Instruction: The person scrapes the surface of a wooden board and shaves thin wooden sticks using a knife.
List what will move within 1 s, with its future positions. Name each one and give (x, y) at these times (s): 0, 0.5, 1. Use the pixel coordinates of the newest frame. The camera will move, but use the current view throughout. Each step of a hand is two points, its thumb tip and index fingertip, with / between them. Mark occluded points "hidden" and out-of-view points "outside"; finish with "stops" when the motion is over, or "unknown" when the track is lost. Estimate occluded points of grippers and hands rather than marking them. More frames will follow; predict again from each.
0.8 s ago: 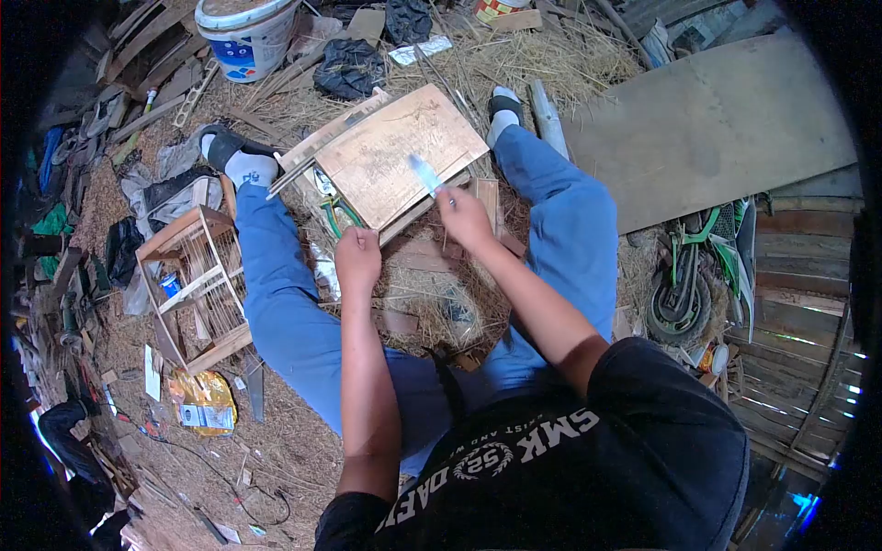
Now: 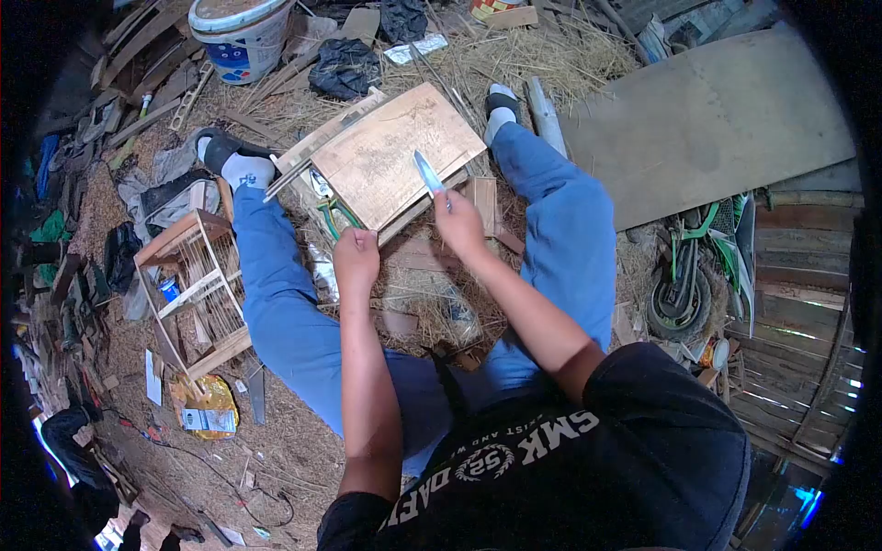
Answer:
knife with steel blade: (431, 178) (388, 218) (410, 191)
right hand: (436, 193)/(436, 206) (399, 229)/(404, 238) (421, 206)/(423, 218)

